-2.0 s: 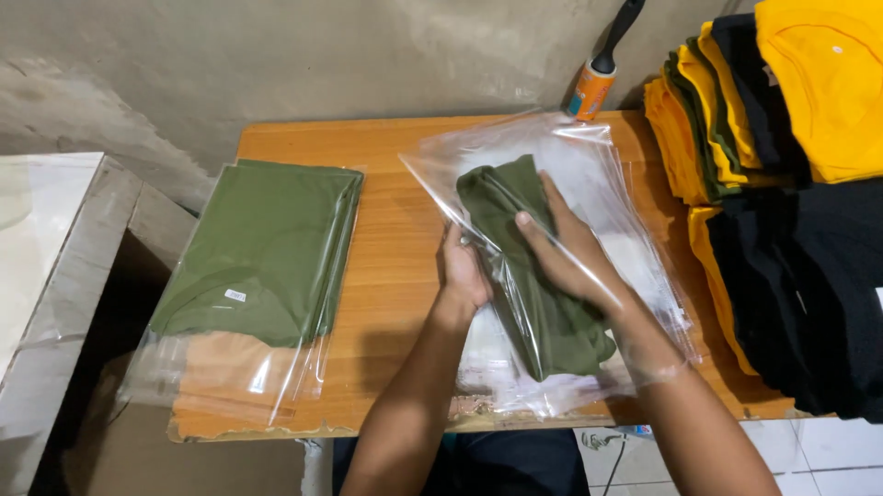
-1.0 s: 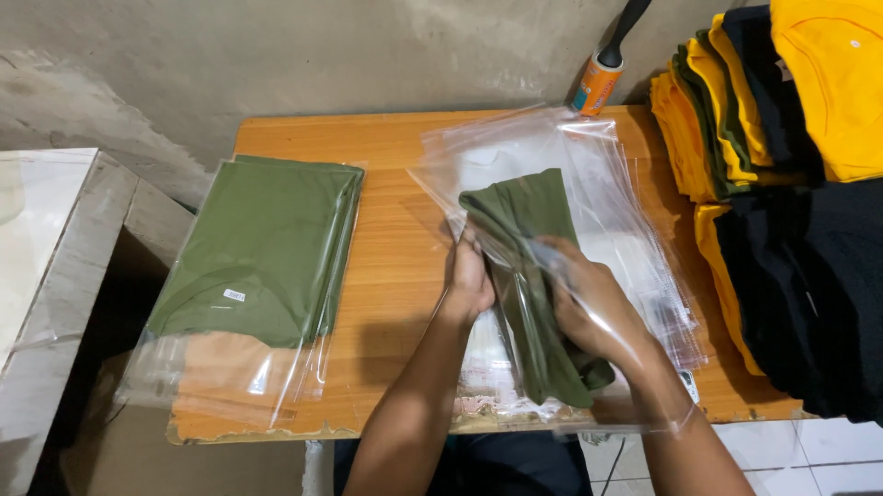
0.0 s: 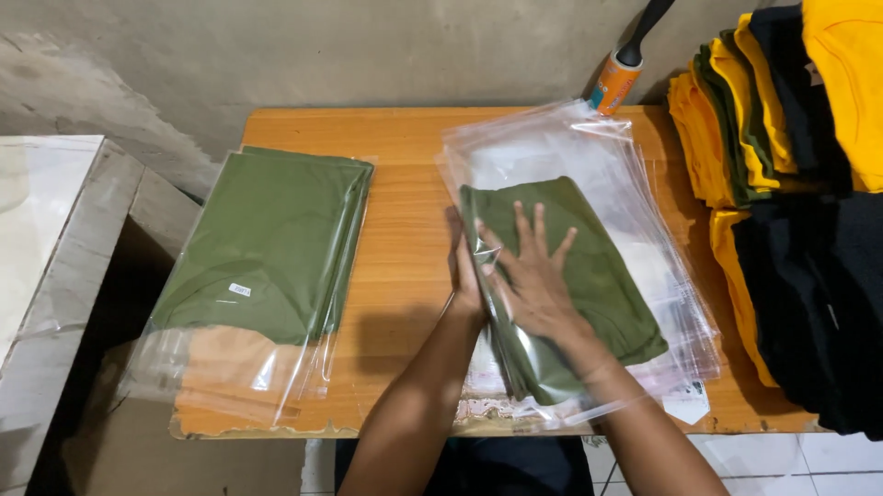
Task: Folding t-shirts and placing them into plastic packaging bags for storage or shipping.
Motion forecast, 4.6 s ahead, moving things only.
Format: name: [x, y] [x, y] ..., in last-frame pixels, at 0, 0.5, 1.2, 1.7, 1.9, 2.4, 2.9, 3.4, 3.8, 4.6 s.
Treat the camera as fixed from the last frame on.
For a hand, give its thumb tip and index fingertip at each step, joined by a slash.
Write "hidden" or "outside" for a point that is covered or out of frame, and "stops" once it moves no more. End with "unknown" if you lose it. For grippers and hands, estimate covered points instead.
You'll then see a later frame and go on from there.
olive green t-shirt: [556, 285] [538, 266] [521, 248] [537, 263] [540, 271] [541, 277] [540, 279] [541, 280] [543, 279] [402, 150]
clear plastic bag: [557, 293] [544, 281] [530, 271] [544, 283] [547, 290] [549, 298] [550, 301] [553, 301] [552, 300] [397, 121]
left hand: [474, 207]/[490, 200] [465, 229]/[494, 221] [458, 221]/[498, 207] [439, 211]/[468, 203] [451, 203]/[463, 212] [464, 204]/[467, 215] [469, 204]/[426, 197] [499, 359]/[475, 388] [521, 393]/[508, 407] [112, 70]/[97, 141]
right hand: [482, 270]/[474, 229] [468, 241]/[475, 198] [481, 296]/[505, 232] [501, 350]/[566, 266] [505, 352]/[570, 269] [502, 368]/[568, 282] [566, 441]/[598, 369] [664, 320]/[660, 311] [669, 322]/[651, 294] [599, 58]/[604, 48]

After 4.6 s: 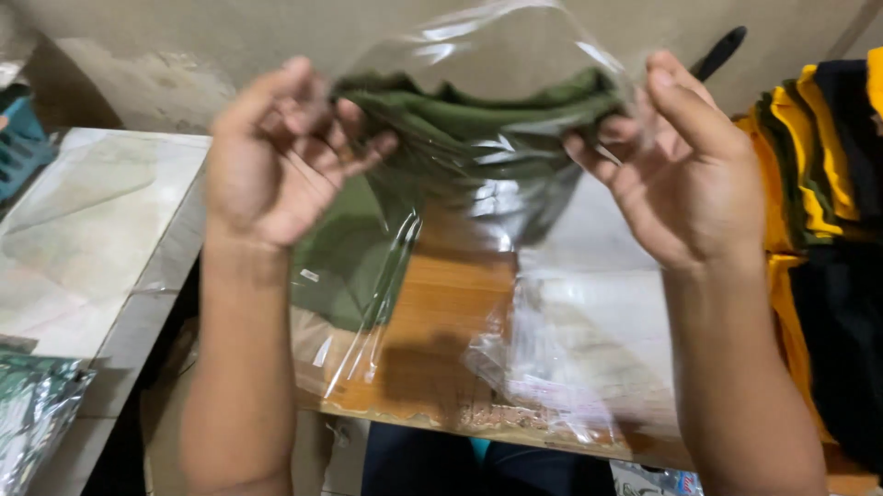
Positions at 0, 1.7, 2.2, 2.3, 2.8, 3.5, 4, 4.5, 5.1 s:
olive green t-shirt: [476, 154] [355, 220] [360, 210] stops
clear plastic bag: [479, 127] [351, 237] stops
black t-shirt: [858, 351] [858, 351] [858, 351] [858, 351] outside outside [714, 382] [600, 314] [586, 313]
left hand: [303, 70]/[285, 116] [283, 225]/[276, 229] [353, 222]/[333, 198] [409, 235]/[397, 210] [819, 402]/[838, 380] outside [649, 370]/[638, 344] [554, 324]/[558, 323] [544, 282]/[520, 261]
right hand: [651, 81]/[656, 74] [422, 214]/[455, 187] unknown

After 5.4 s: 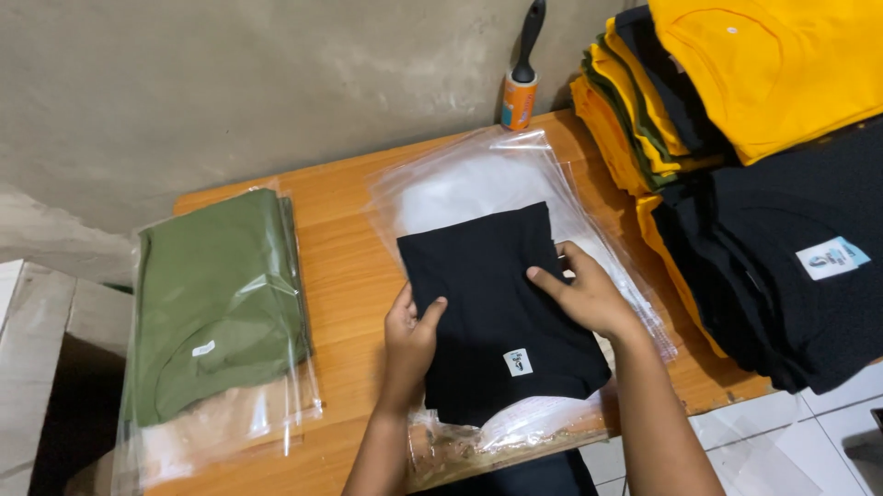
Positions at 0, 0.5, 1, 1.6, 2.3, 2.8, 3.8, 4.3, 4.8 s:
black t-shirt: [497, 311] [497, 332] [510, 341] [525, 373] [576, 372] [594, 364] [639, 382] [650, 411] [605, 413]
clear plastic bag: hidden hidden hidden hidden [491, 281] [494, 265] [534, 111] [466, 283] [456, 284]
left hand: [443, 296]/[424, 269] [493, 313]/[472, 250] [527, 333]/[515, 251] [447, 289]/[448, 259] [430, 188]/[414, 169] [404, 195]/[408, 182] [494, 174]/[501, 160] [538, 364]/[506, 322] [492, 314]/[494, 319]
right hand: [531, 270]/[541, 262] [498, 291]/[497, 239] [515, 349]/[498, 284] [542, 398]/[509, 303] [596, 352]/[580, 326] [618, 346]/[609, 332] [666, 372]/[653, 357] [681, 422]/[671, 388] [636, 407]/[619, 384]

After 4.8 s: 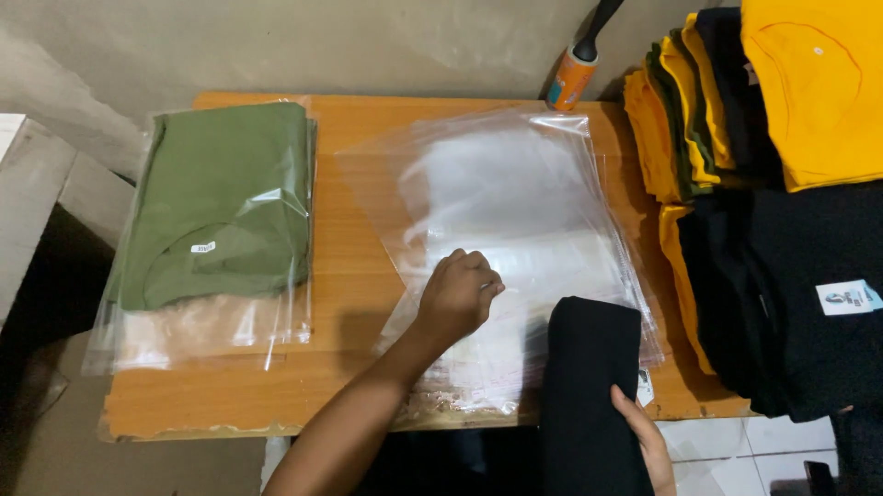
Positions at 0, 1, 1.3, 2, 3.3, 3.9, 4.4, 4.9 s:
black t-shirt: [592, 400] [533, 389] [518, 365] [525, 284] [511, 283] [486, 289] [497, 295] [490, 295]
clear plastic bag: [469, 248] [484, 247] [489, 244] [508, 270] [515, 281] [491, 298] stops
left hand: [498, 285]/[498, 290] [515, 315]/[511, 315] [495, 276]/[441, 232] [515, 356]/[478, 303] [425, 199]/[479, 208] [418, 205]/[454, 203] [408, 210]/[441, 204] [389, 220]/[421, 183]
right hand: [617, 402]/[603, 378] [548, 354]/[550, 326] [532, 324]/[522, 302] [546, 256]/[521, 250] [494, 247]/[504, 196] [475, 317]/[491, 279] [473, 306]/[479, 264] [414, 261]/[427, 205]

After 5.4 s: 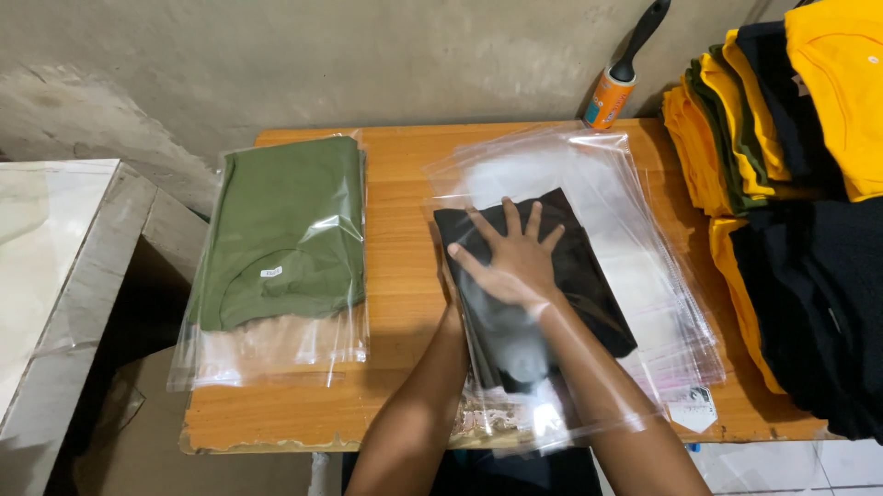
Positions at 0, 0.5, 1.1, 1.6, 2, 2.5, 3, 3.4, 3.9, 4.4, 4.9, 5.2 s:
black t-shirt: [531, 287] [530, 283] [521, 264] [536, 285] [537, 280] [541, 280] [540, 280] [538, 280] stops
clear plastic bag: [538, 303] [538, 301] [532, 290] [547, 307] stops
left hand: [451, 272]/[472, 216] [451, 263]/[467, 214] [432, 229]/[492, 205] [444, 218]/[460, 217] [434, 216]/[462, 216] [426, 215]/[456, 215] [426, 216]/[454, 214] [424, 215]/[462, 206] [435, 232]/[399, 200] [532, 282]/[503, 236] [541, 323]/[501, 267] [510, 336]/[461, 300]
right hand: [452, 250]/[472, 214] [455, 258]/[466, 220] [473, 330]/[531, 258] [519, 362]/[600, 301] [516, 381]/[618, 298] [579, 336]/[592, 312] [591, 338]/[589, 327] [561, 341]/[616, 295] [525, 381]/[630, 311] [692, 377]/[707, 337] [573, 338]/[605, 279] [609, 290]/[632, 254]

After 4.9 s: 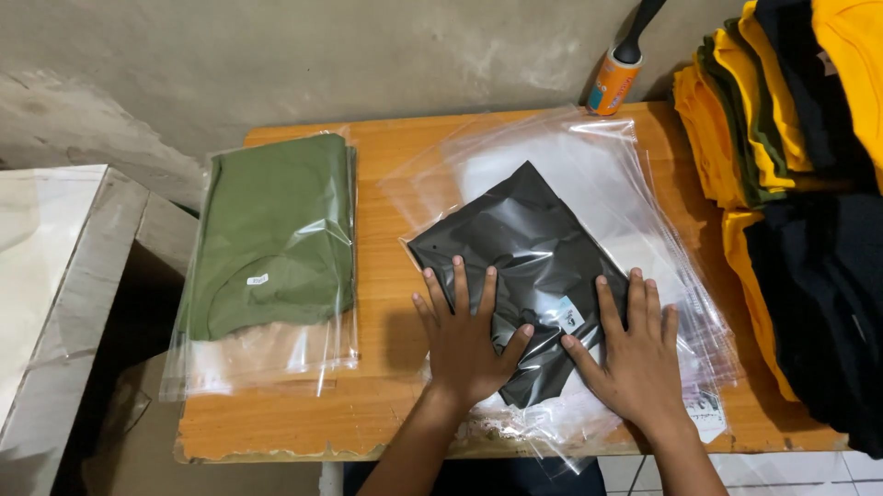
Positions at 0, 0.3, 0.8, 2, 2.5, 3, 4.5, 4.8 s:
black t-shirt: [524, 280] [523, 279] [529, 288] [254, 236] [269, 205] [295, 179] stops
clear plastic bag: [541, 307] [542, 305] [546, 312] [260, 268] [275, 235] [296, 193] stops
black t-shirt: [855, 300] [855, 300] [855, 300] hidden hidden hidden outside outside
left hand: [531, 327]/[491, 267] [499, 341]/[448, 303] [469, 328]/[462, 330] [172, 256]/[168, 256] [198, 213]/[213, 216] [198, 203]/[182, 207] [882, 409]/outside outside
right hand: [566, 341]/[601, 278] [604, 290]/[630, 250] [611, 260]/[606, 277] [308, 252]/[345, 231] [311, 213]/[357, 195] [375, 247]/[404, 201] outside outside

